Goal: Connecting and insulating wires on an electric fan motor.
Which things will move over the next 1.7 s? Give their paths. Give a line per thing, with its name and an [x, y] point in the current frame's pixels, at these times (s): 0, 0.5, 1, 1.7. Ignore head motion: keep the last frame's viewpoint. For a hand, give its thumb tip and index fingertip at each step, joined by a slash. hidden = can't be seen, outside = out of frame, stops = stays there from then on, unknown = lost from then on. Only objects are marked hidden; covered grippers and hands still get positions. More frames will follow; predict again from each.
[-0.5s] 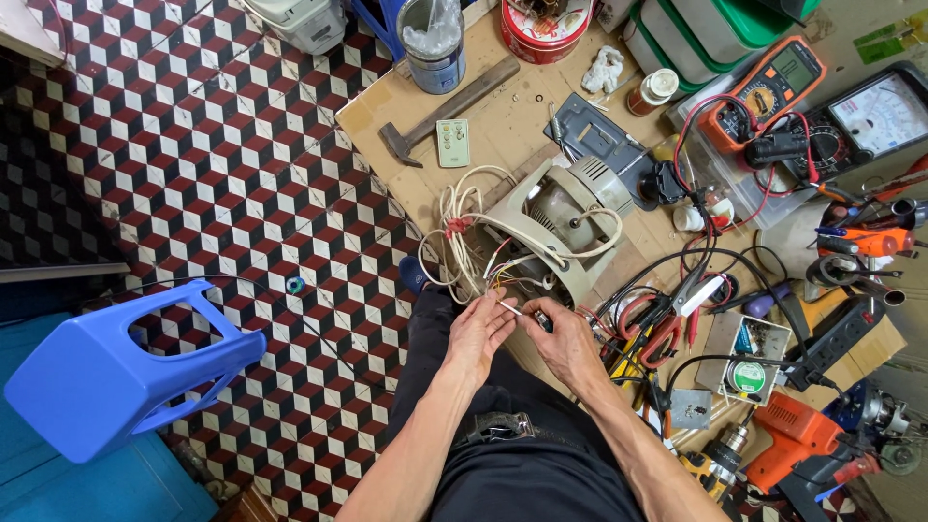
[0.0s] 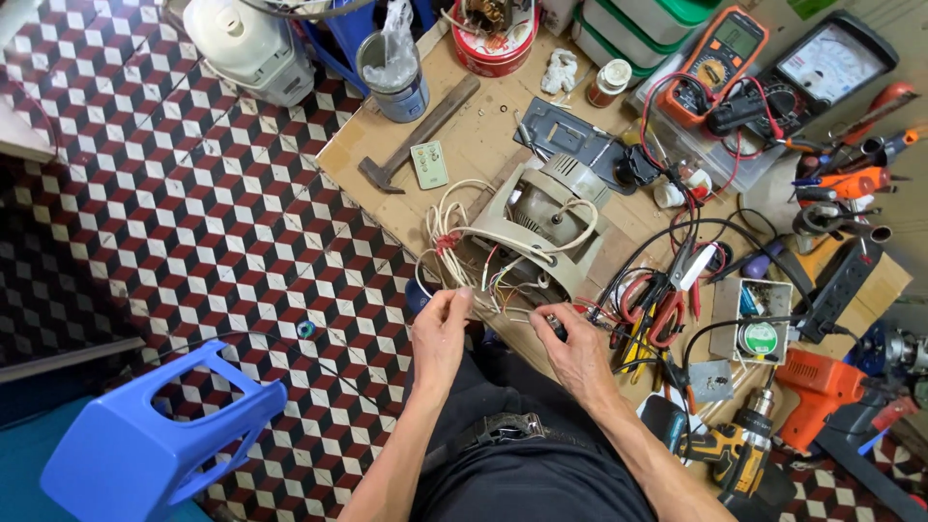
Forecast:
small dark lighter: [557, 328] [531, 308] [522, 310] [548, 333]
thin motor lead wires with white sleeves: [500, 303] [499, 279] [485, 280] [513, 300]
left hand: [465, 293]/[471, 300] [481, 263]/[491, 284] [473, 270]/[483, 269] [491, 300]/[502, 292]
right hand: [536, 320]/[538, 311] [513, 297]/[518, 290] [500, 293]/[504, 291] [526, 317]/[521, 310]

